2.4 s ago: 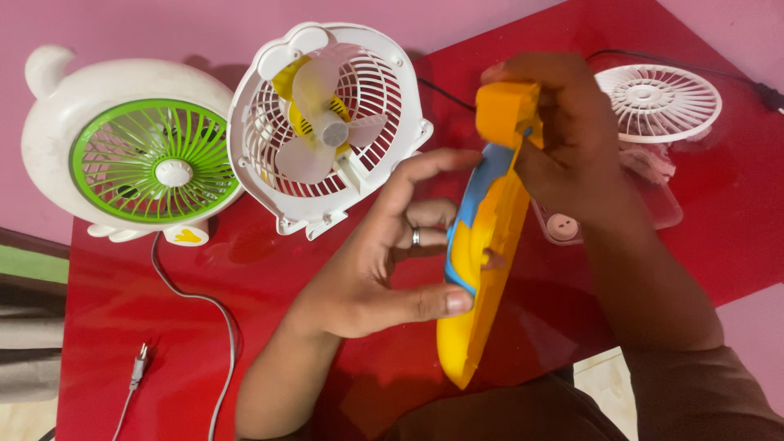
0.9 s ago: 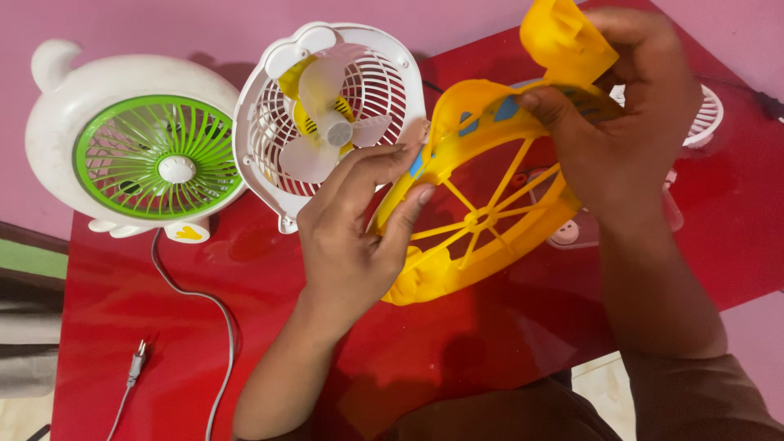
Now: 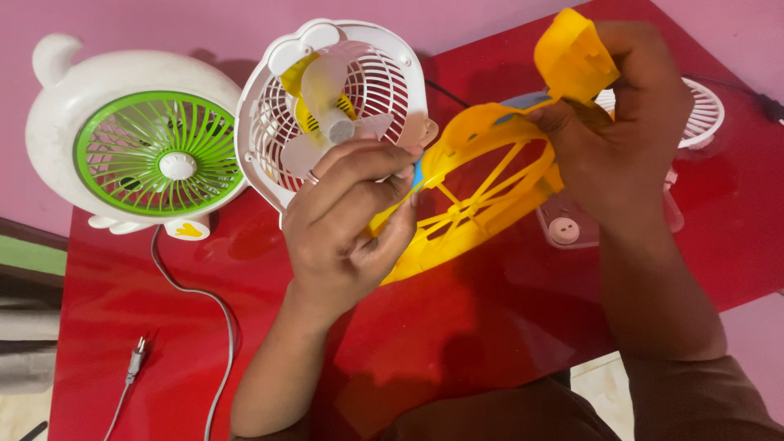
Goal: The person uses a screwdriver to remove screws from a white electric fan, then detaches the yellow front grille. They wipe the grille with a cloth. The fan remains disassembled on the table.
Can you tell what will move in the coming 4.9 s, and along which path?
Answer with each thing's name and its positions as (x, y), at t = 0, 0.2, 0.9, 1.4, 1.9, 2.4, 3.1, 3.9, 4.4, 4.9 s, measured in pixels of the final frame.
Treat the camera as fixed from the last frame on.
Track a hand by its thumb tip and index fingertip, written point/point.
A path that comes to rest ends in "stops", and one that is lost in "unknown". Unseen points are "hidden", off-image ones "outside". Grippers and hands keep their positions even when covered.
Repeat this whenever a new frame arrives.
yellow and blue fan grille: (472, 194) (470, 196) (415, 198) (416, 205) (381, 204) (364, 202) (328, 172) (321, 175) (297, 182) (315, 188)
pink striped cloth: (670, 179) (670, 179) (670, 179) (684, 154) (656, 160) (710, 131) (338, 42) (283, 95) (301, 105) (297, 82)
small white round grille: (692, 110) (692, 110) (692, 110) (654, 99) (628, 106) (578, 126) stops
left hand: (414, 193)/(399, 189) (416, 185)/(400, 180) (335, 162)/(353, 111) (351, 166)/(365, 116) (308, 157)/(312, 116) (300, 159)/(300, 115) (233, 136)/(217, 89) (252, 150)/(232, 97) (237, 140)/(213, 83) (232, 141)/(220, 84)
right hand: (538, 104)/(571, 60) (534, 108)/(572, 63) (686, 64)/(721, 62) (695, 103)/(696, 101) (687, 131)/(704, 141) (712, 71)/(752, 50) (346, 110)/(348, 38) (380, 67)/(384, 20) (328, 145)/(294, 53) (356, 108)/(347, 43)

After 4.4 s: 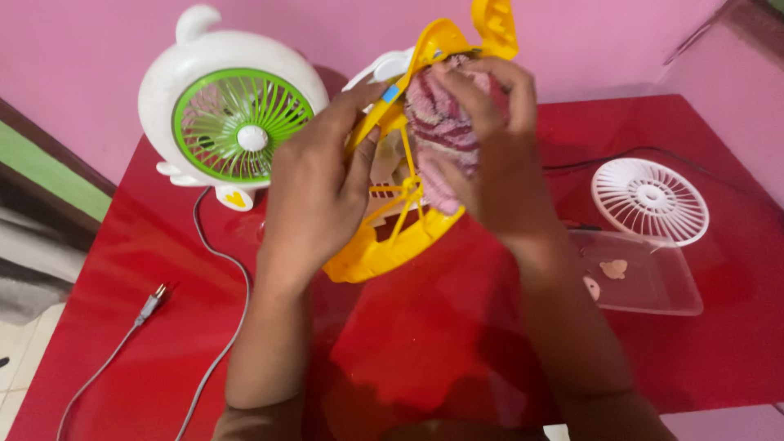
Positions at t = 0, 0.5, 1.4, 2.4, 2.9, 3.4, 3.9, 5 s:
yellow and blue fan grille: (407, 181) (427, 190) (421, 209) (435, 191) (420, 185) (412, 188) (427, 95) (460, 113)
pink striped cloth: (447, 123) (467, 113) (470, 156) (505, 124) (521, 116) (449, 148) (498, 119) (525, 80)
left hand: (371, 135)/(375, 87) (376, 134)/(384, 89) (411, 143)/(418, 91) (409, 132)/(417, 92) (381, 128)/(396, 84) (402, 120)/(412, 76) (301, 66)/(288, 32) (381, 86)/(372, 39)
right hand: (424, 159)/(445, 81) (461, 136)/(492, 86) (464, 149)/(487, 91) (496, 131)/(512, 79) (513, 125)/(535, 77) (439, 156)/(465, 99) (482, 140)/(510, 79) (506, 97)/(555, 47)

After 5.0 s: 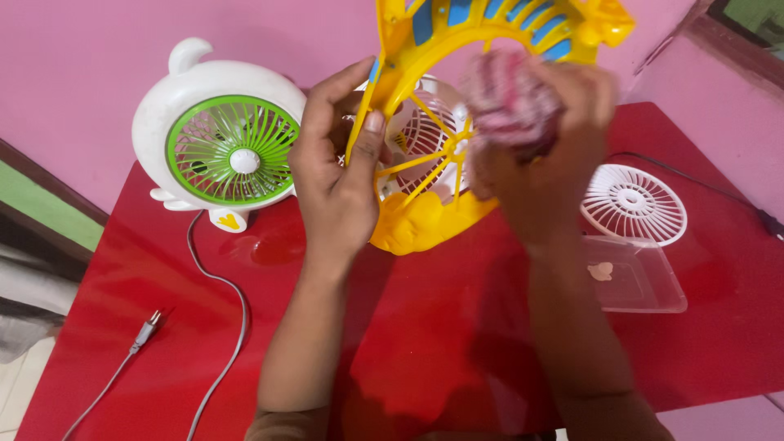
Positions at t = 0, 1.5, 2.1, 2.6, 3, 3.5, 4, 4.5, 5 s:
yellow and blue fan grille: (451, 135) (410, 75) (405, 76) (393, 60) (516, 75) (627, 126) (580, 233) (486, 251) (487, 197)
pink striped cloth: (508, 104) (432, 186) (565, 117) (449, 160) (569, 122) (672, 257) (752, 345) (681, 267) (569, 139)
left hand: (377, 113)/(367, 72) (269, 115)/(242, 82) (263, 112)/(230, 79) (276, 127)/(249, 97) (419, 164)/(364, 86) (437, 161)/(410, 111) (510, 243)/(514, 129) (469, 226)/(449, 159) (477, 189)/(440, 149)
right hand: (492, 119)/(533, 74) (443, 212)/(415, 173) (538, 127)/(585, 84) (416, 204)/(417, 161) (516, 146)/(539, 133) (653, 139)/(660, 132) (664, 261)/(658, 252) (644, 186)/(630, 175) (598, 129)/(669, 106)

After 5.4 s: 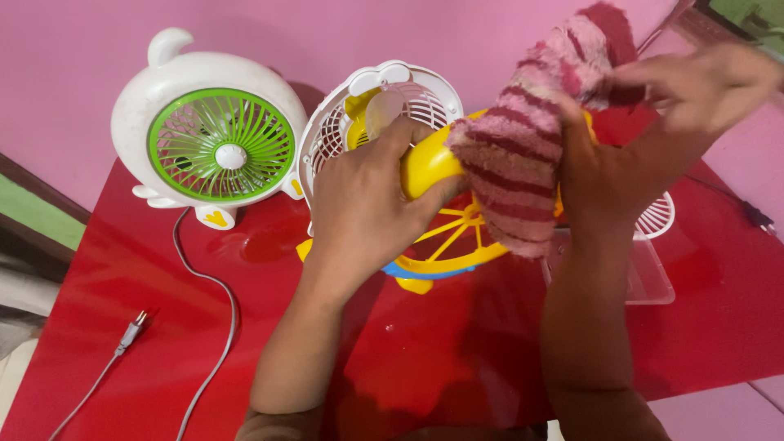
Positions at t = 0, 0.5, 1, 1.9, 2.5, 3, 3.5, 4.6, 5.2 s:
yellow and blue fan grille: (463, 206) (453, 171) (462, 182) (446, 176) (446, 151) (455, 138) (474, 89) (439, 54) (398, 40)
pink striped cloth: (533, 135) (520, 79) (549, 105) (508, 107) (521, 76) (562, 68) (449, 144) (409, 196) (464, 127)
left hand: (457, 180)/(428, 141) (450, 157)/(404, 117) (460, 170)/(413, 125) (452, 174)/(422, 116) (427, 178)/(410, 142) (422, 198)/(394, 165) (384, 121)/(380, 164) (362, 107)/(361, 123) (292, 81)/(315, 115)
right hand: (555, 97)/(614, 69) (500, 142)/(522, 99) (568, 107)/(612, 79) (477, 121)/(509, 58) (505, 87)/(542, 34) (549, 73)/(587, 35) (436, 157)/(457, 107) (404, 215)/(402, 165) (445, 136)/(476, 117)

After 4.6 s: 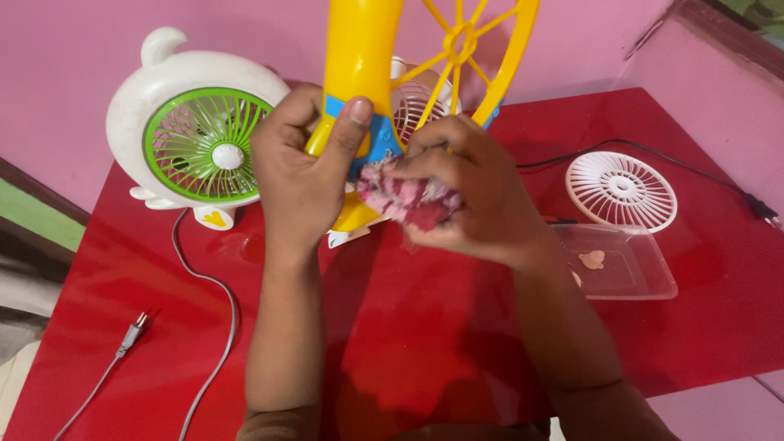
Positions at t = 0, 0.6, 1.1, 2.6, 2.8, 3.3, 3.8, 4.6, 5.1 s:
yellow and blue fan grille: (435, 55) (395, 42) (400, 39) (456, 17) (422, 13) (421, 29) (466, 120) (473, 132) (487, 130)
pink striped cloth: (407, 196) (461, 128) (508, 91) (471, 127) (475, 122) (567, 79) (630, 74) (597, 78) (640, 69)
left hand: (360, 108)/(359, 124) (291, 83)/(314, 117) (312, 70)/(330, 84) (343, 95)/(366, 114) (289, 88)/(321, 117) (250, 81)/(289, 113) (359, 177)/(351, 150) (410, 177)/(400, 167) (429, 176)/(427, 155)
right hand: (402, 214)/(400, 165) (443, 136)/(472, 117) (495, 104)/(522, 83) (452, 143)/(476, 105) (458, 137)/(477, 97) (552, 77)/(584, 45) (645, 53)/(667, 25) (588, 70)/(624, 45) (632, 74)/(663, 42)

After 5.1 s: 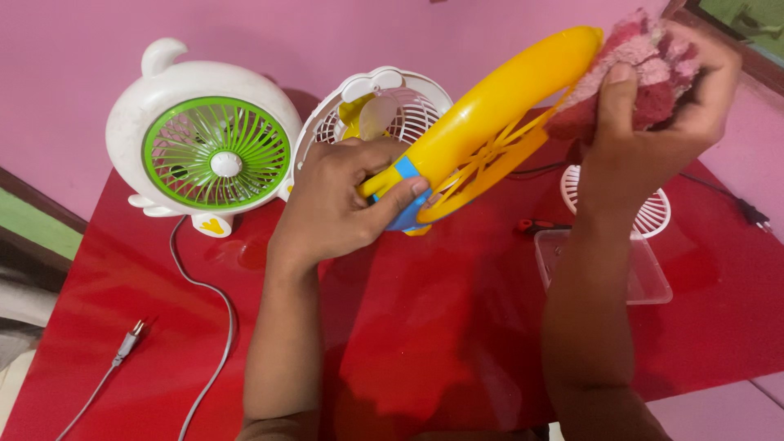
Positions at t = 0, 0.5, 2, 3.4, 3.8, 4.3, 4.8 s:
yellow and blue fan grille: (480, 137) (471, 130) (456, 161) (477, 191) (467, 164) (447, 152) (437, 180)
pink striped cloth: (631, 76) (593, 88) (545, 105) (615, 117) (567, 130) (500, 155) (570, 127)
left hand: (422, 182)/(420, 162) (417, 184)/(412, 157) (412, 188)/(408, 171) (442, 234)/(430, 163) (461, 202)/(422, 168) (451, 185)/(408, 165) (431, 198)/(385, 173)
right hand: (623, 80)/(653, 49) (583, 90)/(604, 59) (531, 108)/(548, 80) (603, 122)/(602, 112) (553, 125)/(569, 111) (471, 158)/(498, 120) (529, 120)/(545, 103)

